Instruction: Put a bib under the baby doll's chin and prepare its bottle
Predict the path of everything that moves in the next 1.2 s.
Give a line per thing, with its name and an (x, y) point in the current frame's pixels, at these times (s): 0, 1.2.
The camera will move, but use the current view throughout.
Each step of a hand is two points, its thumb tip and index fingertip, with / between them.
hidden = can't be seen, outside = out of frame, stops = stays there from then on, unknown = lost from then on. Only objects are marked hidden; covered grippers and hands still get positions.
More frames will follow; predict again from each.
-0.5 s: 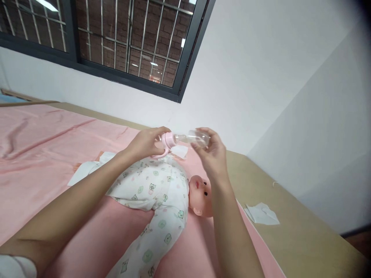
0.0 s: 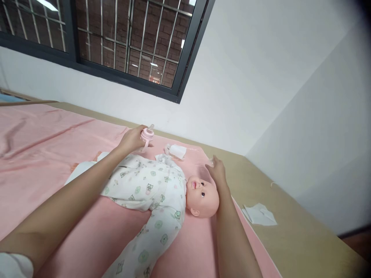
baby bottle with pink collar: (146, 137) (133, 143)
clear plastic bottle cap: (209, 164) (207, 174)
left hand: (151, 146)/(149, 131) (131, 147)/(128, 127)
right hand: (206, 164)/(212, 155) (216, 166)/(215, 165)

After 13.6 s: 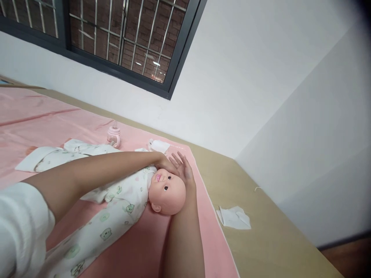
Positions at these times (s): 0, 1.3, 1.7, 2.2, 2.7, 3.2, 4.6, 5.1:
folded white tissue bib: (160, 146) (160, 146) (160, 146) (171, 157) (154, 158) (153, 175) (149, 192) (149, 190)
right hand: (183, 154)/(178, 152) (162, 158)/(161, 155) (161, 162)/(162, 157) (174, 148)/(179, 149) (156, 147)/(156, 140) (155, 152)/(150, 143) (164, 160)/(164, 160) (164, 166)/(166, 159)

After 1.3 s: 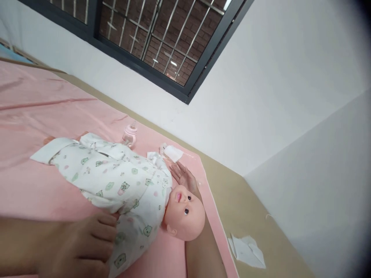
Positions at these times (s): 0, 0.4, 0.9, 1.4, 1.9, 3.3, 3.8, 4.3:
folded white tissue bib: (173, 153) (173, 153) (186, 169) (177, 175) (176, 197) (164, 210) (164, 207) (165, 200)
right hand: (178, 169)/(175, 165) (177, 175)/(177, 168) (194, 163)/(198, 163) (192, 171)/(189, 160) (192, 179)/(185, 165) (178, 171)/(177, 170) (181, 181)/(182, 173) (180, 184)/(181, 173)

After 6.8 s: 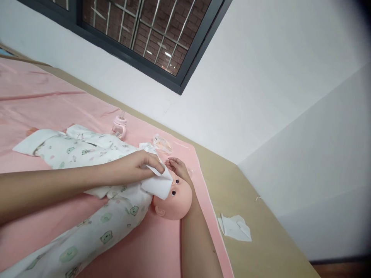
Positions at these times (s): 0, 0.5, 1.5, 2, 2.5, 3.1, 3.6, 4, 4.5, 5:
folded white tissue bib: (158, 183) (155, 189) (158, 180) (160, 181) (159, 186) (160, 179) (155, 192) (154, 192) (153, 187) (158, 179)
left hand: (156, 171)/(160, 182) (149, 178)/(162, 188) (154, 172)/(162, 176) (150, 170)/(164, 175) (151, 174)/(164, 182) (150, 167)/(164, 173) (145, 178)/(162, 191) (147, 178)/(162, 188) (148, 172)/(158, 181) (145, 170)/(163, 176)

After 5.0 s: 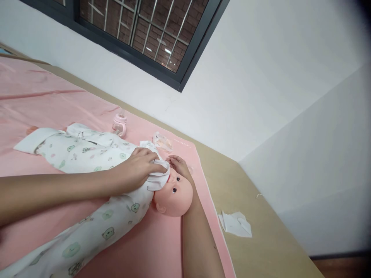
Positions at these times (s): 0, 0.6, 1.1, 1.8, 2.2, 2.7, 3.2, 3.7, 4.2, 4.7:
clear plastic bottle cap: (191, 169) (191, 169) (191, 169) (191, 169) (191, 169) (191, 169) (191, 169) (191, 166) (190, 163) (189, 155)
folded white tissue bib: (159, 177) (159, 176) (160, 179) (161, 167) (156, 152) (175, 154) (169, 136) (165, 140) stops
left hand: (146, 168)/(163, 173) (147, 167)/(164, 172) (147, 173)/(165, 179) (148, 162)/(165, 163) (155, 162)/(162, 143) (143, 127)/(144, 117) unknown
right hand: (171, 161)/(170, 158) (171, 161)/(170, 156) (170, 160)/(169, 157) (180, 149)/(179, 148) (167, 143)/(171, 146) (187, 150)/(174, 145) (177, 141)/(176, 133) (174, 145)/(176, 136) (187, 165)/(192, 157) unknown

